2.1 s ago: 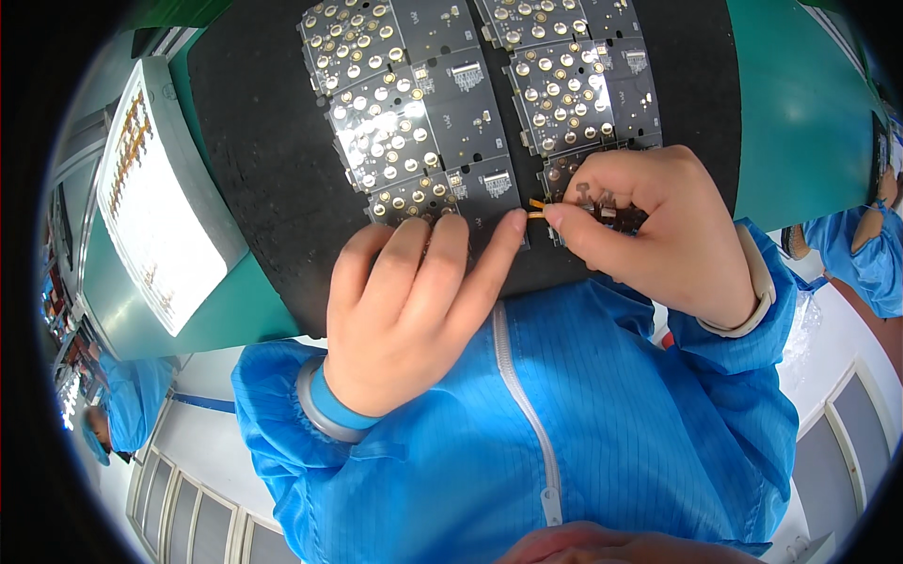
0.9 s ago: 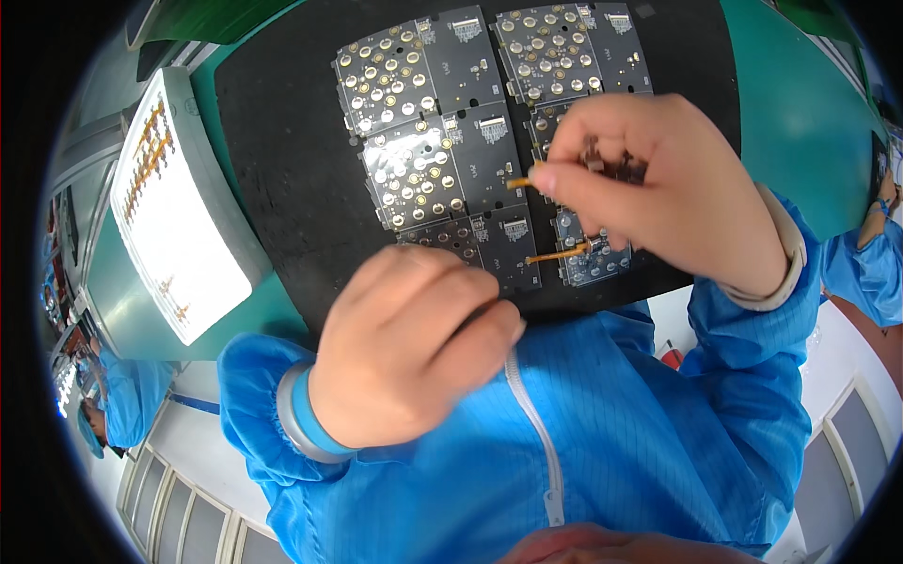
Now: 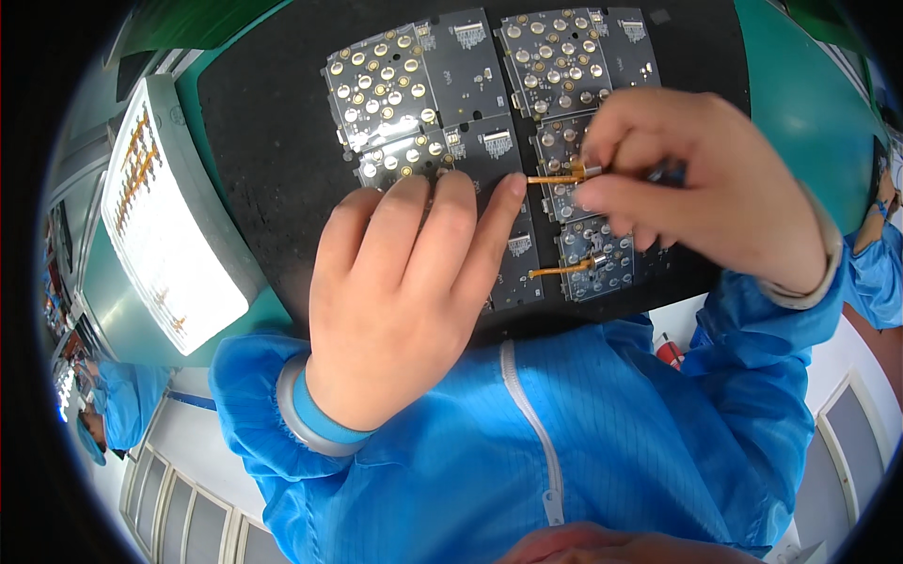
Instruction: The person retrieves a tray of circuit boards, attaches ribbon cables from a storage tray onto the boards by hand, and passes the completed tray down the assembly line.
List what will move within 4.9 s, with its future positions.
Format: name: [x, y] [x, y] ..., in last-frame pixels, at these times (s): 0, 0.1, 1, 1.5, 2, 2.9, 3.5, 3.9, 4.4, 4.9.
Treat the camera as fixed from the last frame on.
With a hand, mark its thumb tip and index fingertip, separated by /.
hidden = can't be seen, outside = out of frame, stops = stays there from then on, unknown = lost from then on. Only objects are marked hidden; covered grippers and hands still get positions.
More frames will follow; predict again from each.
orange ribbon cable: hidden [632, 140] [519, 83] [520, 82] [536, 56] stops
orange ribbon cable: hidden hidden hidden hidden [555, 97] [618, 57] [627, 75] [644, 75] [685, 64] [706, 67]
left hand: [450, 255]/[509, 178] [439, 247]/[500, 174] [378, 122]/[400, 71] [414, 163]/[469, 88] [424, 124]/[448, 60] [503, 40]/[502, 27] [520, 117]/[575, 61] [535, 121]/[597, 64] [377, 178]/[387, 83] [169, 295]/[163, 286]
right hand: [590, 191]/[599, 186] [629, 160]/[631, 146] [524, 74]/[543, 89] [520, 66]/[544, 90] [569, 108]/[501, 48] [632, 66]/[633, 50] [632, 81]/[633, 67] [641, 83]/[646, 70] [696, 55]/[691, 43] [716, 43]/[708, 36]

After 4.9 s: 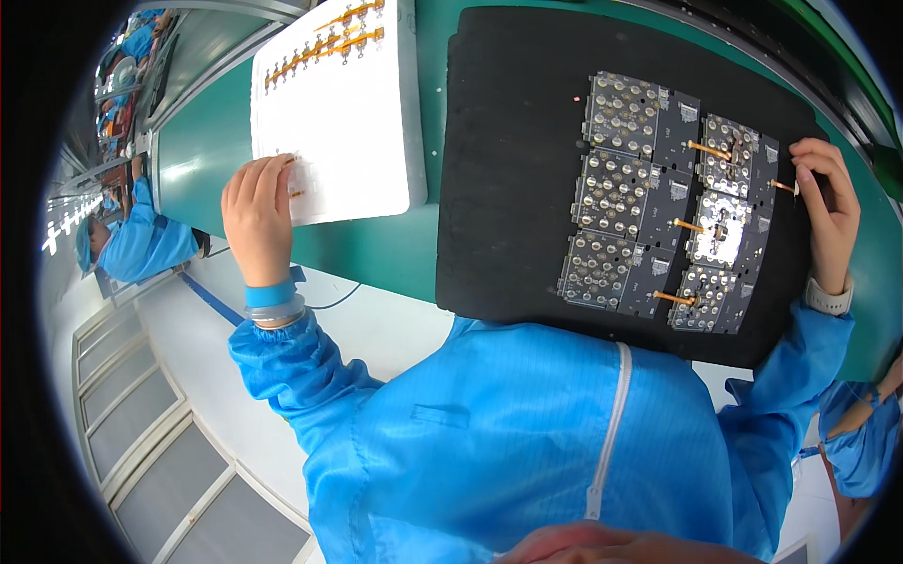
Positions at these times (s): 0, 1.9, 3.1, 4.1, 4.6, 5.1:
orange ribbon cable: hidden [774, 278] [742, 246] [752, 249] stops
orange ribbon cable: hidden hidden [744, 237] [728, 279] [723, 308] [715, 304]
left hand: [281, 169]/[280, 158] [733, 274]/[762, 255] [684, 319]/[701, 300] [706, 269]/[740, 259] [698, 298]/[739, 292] [664, 342]/[692, 331]
right hand: [798, 171]/[794, 164] [775, 284]/[767, 277] [743, 239]/[746, 260] [753, 285]/[750, 286] [743, 314]/[739, 316] [731, 307]/[734, 321]

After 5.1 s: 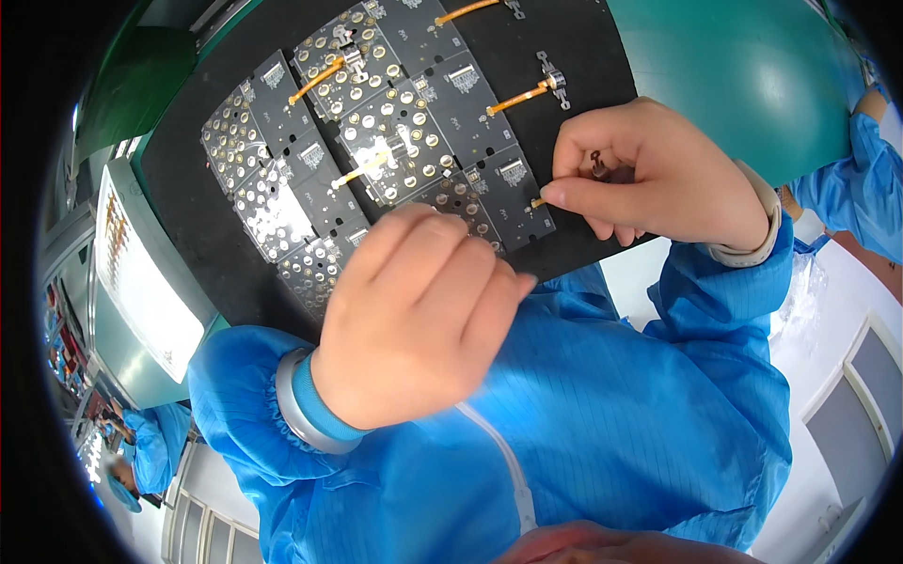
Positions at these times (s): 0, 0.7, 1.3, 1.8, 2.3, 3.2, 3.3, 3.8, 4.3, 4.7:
black tray of circuit boards: [367, 124] [367, 124] [361, 164] [663, 67] [778, 129] [719, 116] stops
orange ribbon cable: [556, 195] [556, 192] [588, 212] hidden hidden hidden hidden hidden hidden hidden
orange ribbon cable: hidden hidden hidden hidden hidden [333, 416] [325, 402] [347, 316] [365, 277] [361, 292]
left hand: [489, 290]/[497, 265] [486, 260]/[504, 203] [243, 307]/[229, 276] [178, 354]/[170, 348] [175, 353]/[170, 344] [364, 402]/[343, 385] [354, 391]/[333, 372] [349, 338]/[326, 317] [349, 314]/[335, 288] [358, 311]/[336, 289]
right hand: [549, 195]/[575, 205] [553, 195]/[572, 204] [618, 41]/[586, 12] [824, 156]/[795, 131] [805, 228]/[798, 211] [342, 406]/[333, 391] [336, 394]/[330, 369] [362, 325]/[375, 315] [382, 272]/[401, 270] [368, 299]/[392, 292]

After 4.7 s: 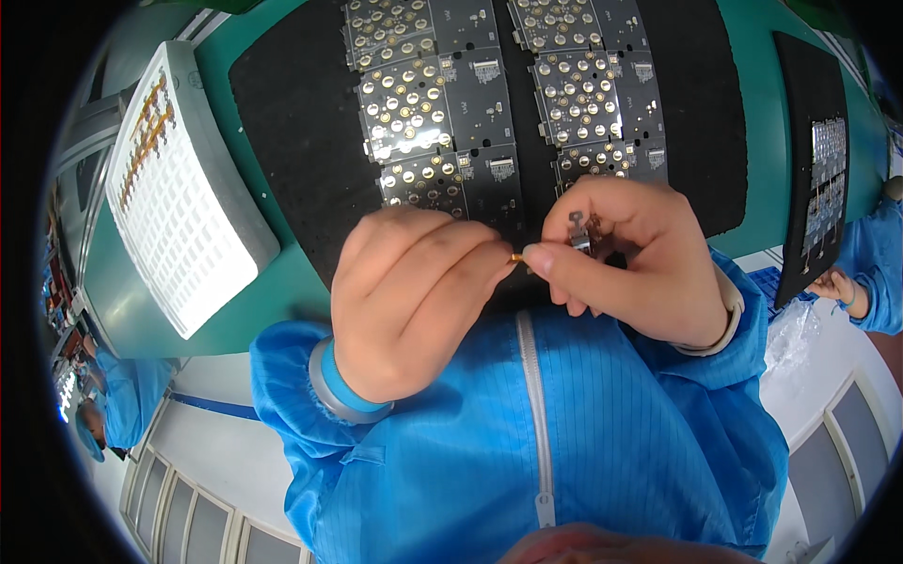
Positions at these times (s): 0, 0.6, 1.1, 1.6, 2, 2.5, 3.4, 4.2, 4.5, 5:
orange ribbon cable: [539, 254] [536, 201] [538, 199] [491, 220] stops
orange ribbon cable: hidden hidden hidden [547, 243] [478, 184] [481, 127] [487, 128] [457, 130] stops
left hand: [490, 278]/[491, 246] [462, 258]/[466, 218] [456, 260]/[491, 201] [495, 266]/[507, 222] [430, 209]/[432, 183] [400, 186]/[419, 131] [413, 192]/[451, 130] [157, 171]/[149, 160] [162, 167]/[153, 167] [136, 172]/[127, 159]
right hand: [531, 265]/[552, 261] [527, 205]/[547, 214] [529, 203]/[549, 209] [570, 258]/[569, 237] [514, 192]/[493, 175] [490, 140]/[483, 123] [498, 141]/[492, 128] outside outside outside

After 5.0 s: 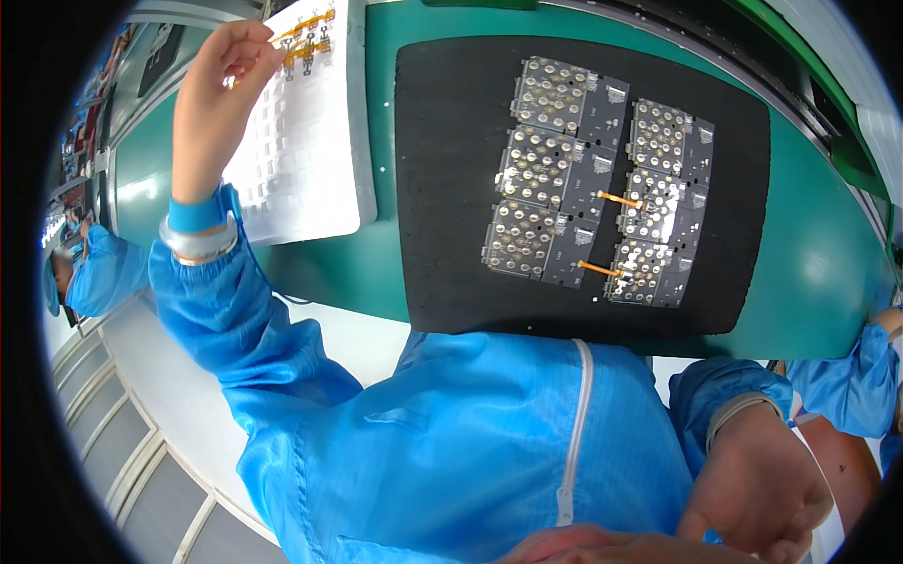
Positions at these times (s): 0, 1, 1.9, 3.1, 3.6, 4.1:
orange ribbon cable: hidden [696, 230] [673, 172] [662, 167] [667, 168] [711, 173]
left hand: [270, 55]/[266, 36] [679, 241]/[700, 206] [627, 158]/[650, 144] [612, 136]/[642, 121] [610, 180]/[655, 154] [654, 222]/[688, 201]
right hand: outside [717, 239]/[701, 247] [688, 163]/[687, 182] [676, 149]/[683, 171] [673, 155]/[682, 174] [703, 229]/[695, 228]

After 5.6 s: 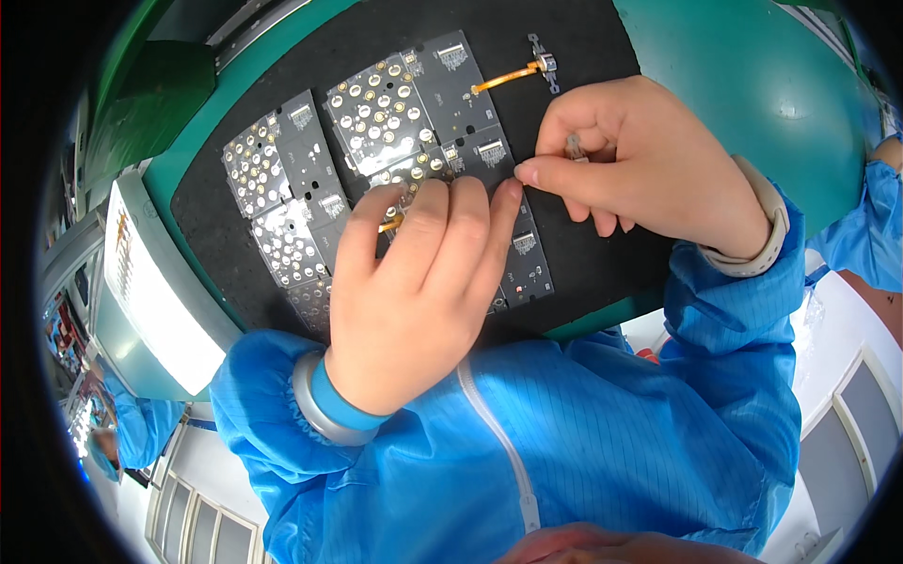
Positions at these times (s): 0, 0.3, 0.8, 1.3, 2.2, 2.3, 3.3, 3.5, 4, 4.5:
orange ribbon cable: [543, 169] [586, 159] [586, 159] [586, 159] [586, 159] [586, 159] hidden hidden hidden hidden
orange ribbon cable: hidden [558, 239] [539, 272] [547, 248] [602, 241] [602, 241] hidden hidden hidden hidden
left hand: [469, 260]/[494, 188] [476, 270]/[500, 209] [468, 315]/[485, 276] [471, 322]/[494, 267] [376, 293]/[379, 235] [330, 281]/[318, 227] [291, 304]/[266, 264] [332, 265]/[302, 224] [328, 216]/[313, 181] [325, 220]/[315, 179]
right hand: [525, 180]/[550, 184] [586, 241]/[530, 184] [551, 282]/[547, 283] [545, 252]/[564, 263] [639, 193]/[637, 181] [648, 183]/[645, 175] [394, 257]/[317, 182] [378, 251]/[311, 189] [379, 172]/[363, 155] [377, 159]/[355, 148]

